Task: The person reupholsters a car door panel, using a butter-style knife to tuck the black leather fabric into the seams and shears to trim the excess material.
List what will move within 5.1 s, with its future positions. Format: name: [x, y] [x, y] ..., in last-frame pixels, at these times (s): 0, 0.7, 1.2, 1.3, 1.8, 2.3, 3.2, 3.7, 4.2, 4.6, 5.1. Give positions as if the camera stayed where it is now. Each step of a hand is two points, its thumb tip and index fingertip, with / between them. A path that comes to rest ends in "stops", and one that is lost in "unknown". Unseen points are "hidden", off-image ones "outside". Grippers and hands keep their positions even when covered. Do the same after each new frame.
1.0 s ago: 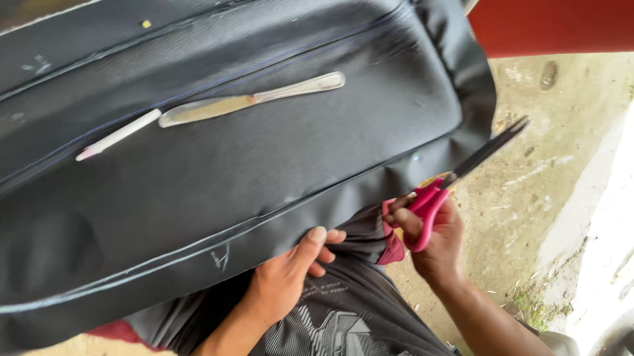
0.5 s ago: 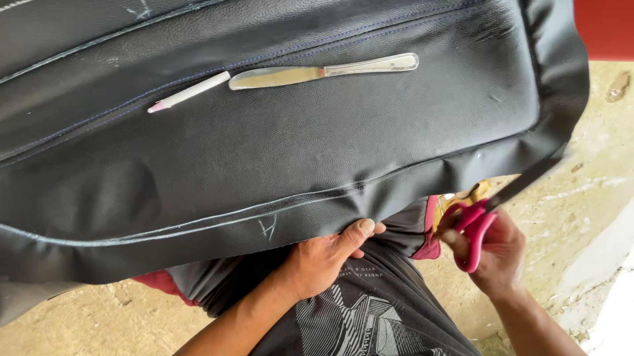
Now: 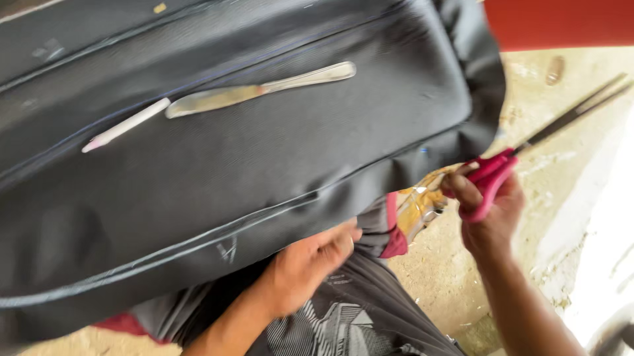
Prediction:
pink-handled scissors: [513, 153] [433, 215] [413, 216] [409, 215] [452, 181] [451, 182] [486, 179] [491, 174] [498, 180] [514, 162] [515, 159]
left hand: [349, 247]/[357, 234] [273, 244]/[264, 218] [328, 218]/[319, 181] [328, 218]/[320, 181] [329, 206]/[329, 181] [326, 210]/[329, 181] [371, 213]/[375, 173] [376, 207]/[383, 166] [376, 206]/[384, 167] [410, 181]/[419, 136] [417, 197]/[431, 141]
right hand: [455, 181]/[464, 168] [412, 241]/[426, 224] [399, 248]/[416, 219] [398, 250]/[411, 220] [391, 208]/[406, 193] [383, 196]/[410, 192] [423, 186]/[435, 181] [425, 184]/[445, 176] [428, 190]/[450, 180] [455, 171]/[469, 168] [452, 171]/[471, 164]

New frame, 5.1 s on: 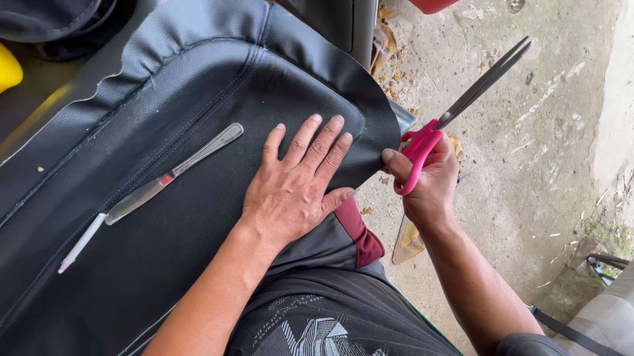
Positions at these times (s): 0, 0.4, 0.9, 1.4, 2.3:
pink-handled scissors: [443, 120] [478, 87] [488, 119] [398, 223] [378, 226]
left hand: [354, 194]/[347, 136] [330, 273]/[322, 223] [300, 250]/[264, 195] [269, 305]/[261, 274] [203, 302]/[228, 291]
right hand: [387, 153]/[406, 138] [419, 118]/[436, 103] [432, 148]/[463, 132] [433, 253]/[425, 228] [418, 265]/[404, 235]

